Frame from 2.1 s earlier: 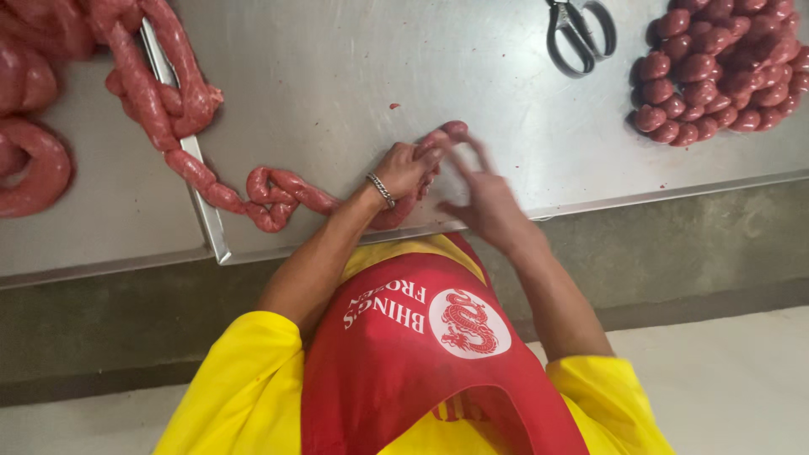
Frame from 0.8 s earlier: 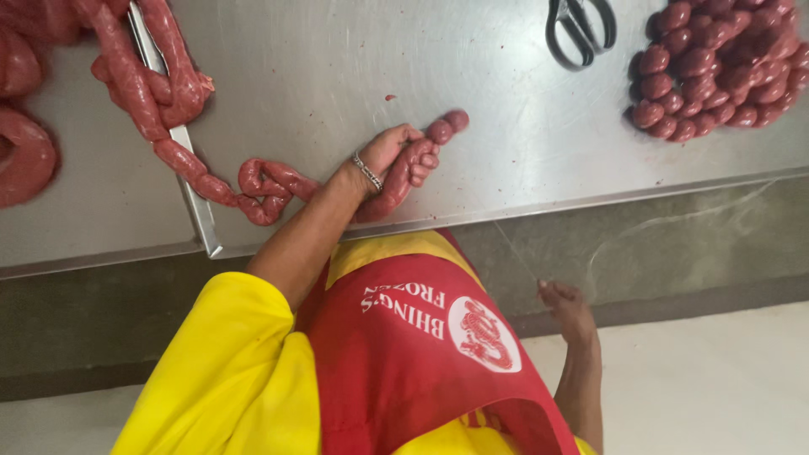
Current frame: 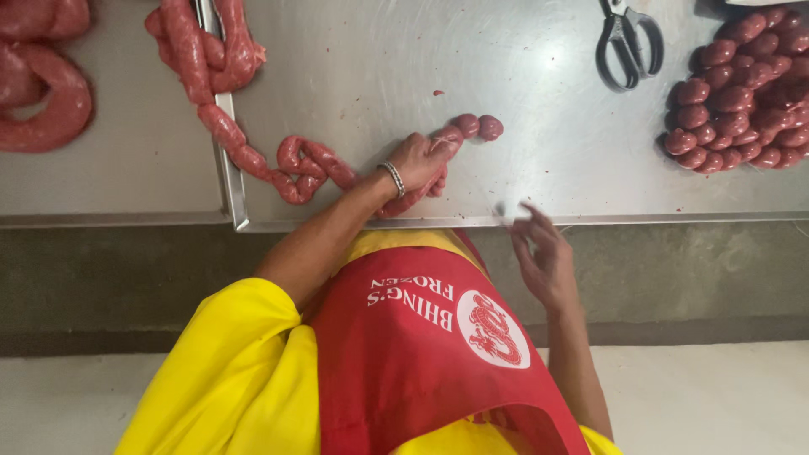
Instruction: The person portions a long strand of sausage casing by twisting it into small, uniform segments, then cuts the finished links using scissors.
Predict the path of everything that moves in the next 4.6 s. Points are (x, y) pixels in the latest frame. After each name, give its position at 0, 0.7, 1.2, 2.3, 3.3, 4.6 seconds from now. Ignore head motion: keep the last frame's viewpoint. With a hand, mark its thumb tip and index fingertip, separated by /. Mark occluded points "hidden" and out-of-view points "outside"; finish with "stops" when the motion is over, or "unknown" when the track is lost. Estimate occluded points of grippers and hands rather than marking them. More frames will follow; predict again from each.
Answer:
thin white string: (531, 221) (545, 277) (553, 311) (702, 283) (633, 219) hidden
left hand: (454, 141)/(442, 174) (455, 148)/(458, 165) (459, 152)/(463, 164) (469, 152)/(461, 177) (457, 153)/(446, 166) (442, 164)/(437, 173)
right hand: (517, 242)/(517, 225) (494, 216)/(491, 207) (555, 319)/(548, 314) (652, 288)/(654, 279) (478, 158)/(466, 125) (505, 162)/(520, 119)

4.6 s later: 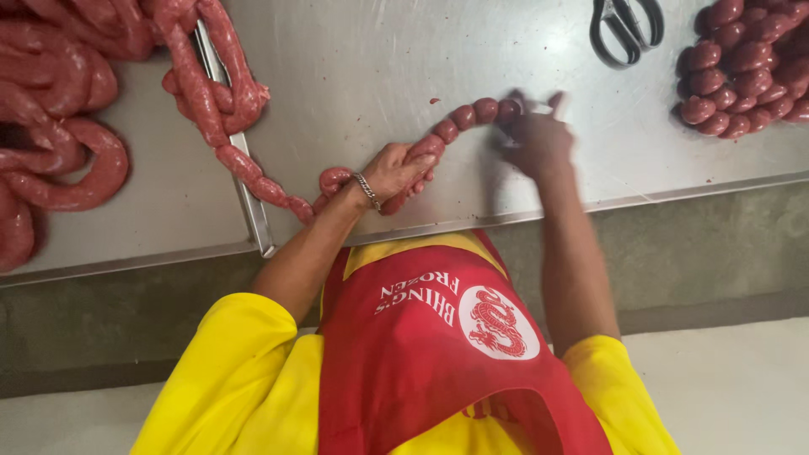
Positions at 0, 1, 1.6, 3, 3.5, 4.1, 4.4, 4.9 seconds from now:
long red sausage strand: (332, 182) (393, 203) (357, 174) (335, 194) (340, 199) (346, 205) (346, 200) (339, 196)
thin white string: hidden (580, 299) hidden (688, 203) (640, 212) (609, 293) (648, 236) (660, 210)
left hand: (435, 158)/(433, 168) (422, 138)/(422, 156) (449, 146)/(447, 166) (445, 150)/(448, 166) (449, 146)/(458, 141) (443, 142)/(445, 160) (447, 153)/(453, 169) (441, 145)/(449, 159)
right hand: (502, 148)/(513, 102) (543, 288)/(536, 295) (512, 103)/(530, 67) (585, 149)/(616, 112) (479, 209)/(455, 166) (597, 299)/(583, 291) (651, 245)/(637, 247) (472, 170)/(459, 105)

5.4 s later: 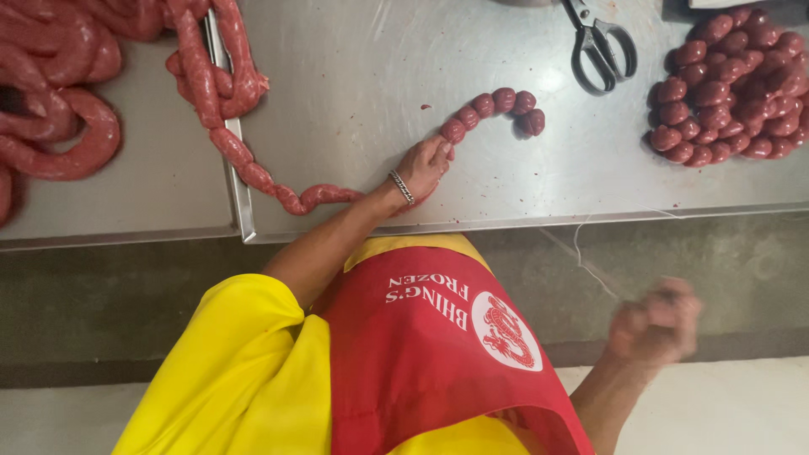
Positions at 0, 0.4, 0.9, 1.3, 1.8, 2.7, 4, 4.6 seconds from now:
long red sausage strand: (346, 195) (347, 201) (352, 198) (342, 203) (403, 205) (395, 212) (394, 206) (372, 206)
thin white string: (594, 274) (583, 287) (487, 208) hidden hidden hidden (591, 324) hidden
left hand: (446, 146)/(447, 162) (455, 147)/(454, 152) (431, 183)/(423, 177) (449, 162)/(453, 167) (450, 155)/(445, 180) (433, 186)/(438, 179) (424, 172)/(423, 182) (408, 174)/(414, 177)
right hand: (639, 292)/(628, 283) (568, 301)/(567, 304) (546, 204)/(573, 178) (528, 120)/(546, 72) (598, 254)/(589, 252) (620, 206)/(627, 188) (566, 323)/(555, 323) (547, 155)/(558, 131)

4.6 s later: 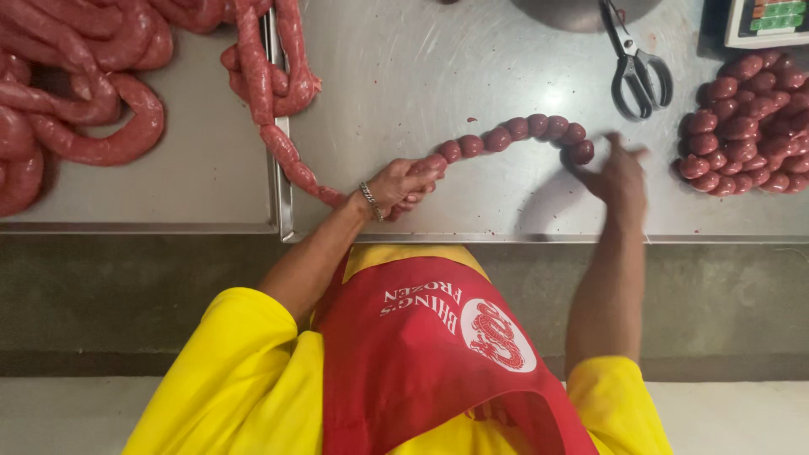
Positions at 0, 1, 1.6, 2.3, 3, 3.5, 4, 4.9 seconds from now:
long red sausage strand: (398, 202) (409, 197) (401, 183) (398, 188) (408, 170) (400, 163) (407, 164) (417, 172)
thin white string: hidden (614, 296) (619, 217) (584, 293) (576, 254) (529, 232) (468, 205) (566, 285)
left hand: (439, 175)/(442, 178) (423, 153)/(436, 169) (425, 164)/(427, 169) (414, 164)/(417, 175) (409, 178)/(402, 166) (404, 159)/(407, 177) (413, 162)/(411, 184) (412, 176)/(407, 165)
right hand: (570, 172)/(583, 150) (537, 301)/(531, 304) (451, 157)/(444, 125) (546, 314)/(541, 316) (598, 249)/(610, 232) (543, 129)/(569, 93) (504, 224)/(496, 213) (545, 293)/(541, 303)

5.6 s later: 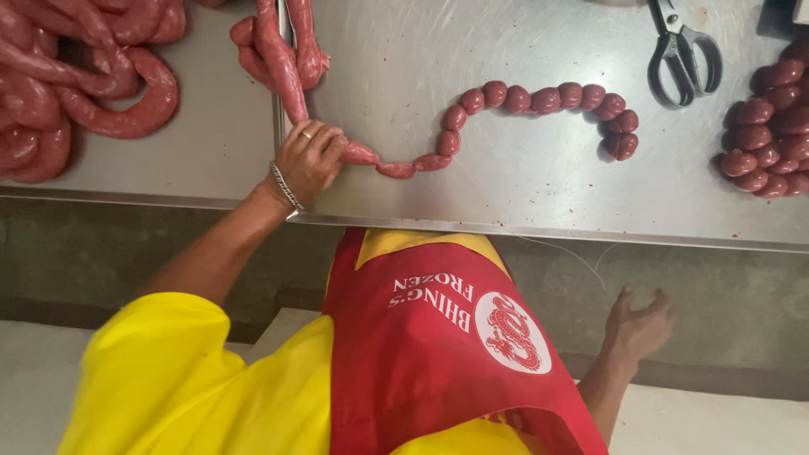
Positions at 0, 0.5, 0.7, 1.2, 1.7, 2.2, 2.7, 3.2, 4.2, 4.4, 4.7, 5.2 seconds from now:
long red sausage strand: (411, 167) (346, 160) (364, 170) (377, 163) (390, 165) (351, 186) (356, 178) (411, 139) (396, 138) (394, 152) (393, 158) (376, 144)
thin white string: (597, 272) (597, 272) (597, 272) (597, 272) (597, 272) (597, 272) (597, 272) (597, 272) (779, 249) (469, 190) (599, 247) (605, 289)
left hand: (334, 155)/(338, 145) (325, 165)/(309, 146) (331, 158)/(327, 147) (266, 76)/(286, 104) (261, 162)/(294, 194) (245, 154)/(276, 186) (330, 157)/(292, 156) (405, 143)/(407, 148) (396, 145)/(405, 172) (393, 146)/(400, 179) (390, 157)/(394, 172) (370, 146)/(372, 158)
right hand: (627, 287)/(658, 285) (361, 187)/(366, 170) (370, 204)/(385, 189) (393, 182)/(390, 162) (339, 205)/(325, 162) (356, 185)/(351, 167) (385, 185)/(374, 156) (470, 178)/(467, 169) (423, 166)/(397, 145) (477, 213)/(462, 197) (640, 256)/(630, 251) (572, 296)/(567, 297)

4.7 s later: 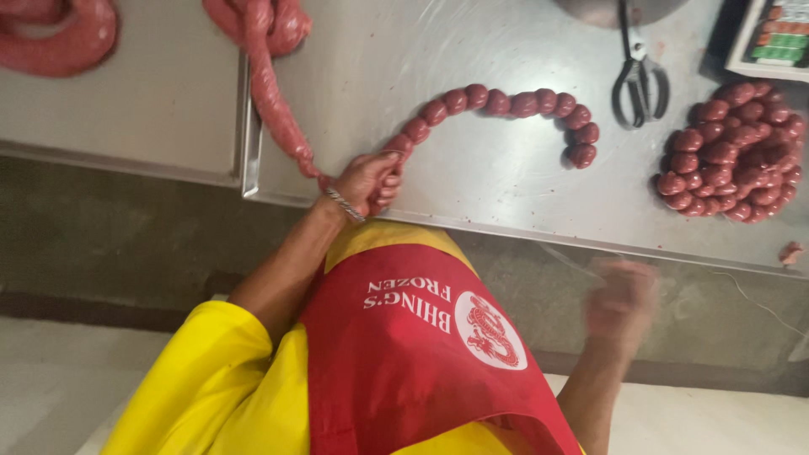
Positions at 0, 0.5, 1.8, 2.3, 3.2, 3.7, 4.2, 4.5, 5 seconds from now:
long red sausage strand: (397, 152) (381, 135) (381, 130) (379, 122) (397, 139) (403, 122) (411, 131) (409, 122) (403, 123)
thin white string: (575, 265) (572, 305) (564, 292) (597, 337) (762, 328) (542, 270) (610, 291) outside (531, 263)
left hand: (394, 150)/(395, 166) (373, 136)/(375, 149) (376, 133)/(376, 147) (369, 125)/(369, 140) (387, 143)/(396, 159) (405, 131)/(408, 139) (412, 158)/(416, 132) (403, 151)/(408, 148) (401, 148)/(402, 145)
right hand: (614, 279)/(606, 274) (538, 307)/(533, 307) (548, 306)/(545, 306) (602, 342)/(600, 340) (414, 184)/(405, 140) (563, 269)/(580, 254) (475, 208)/(495, 178) (648, 256)/(647, 251) (518, 263)/(513, 274)

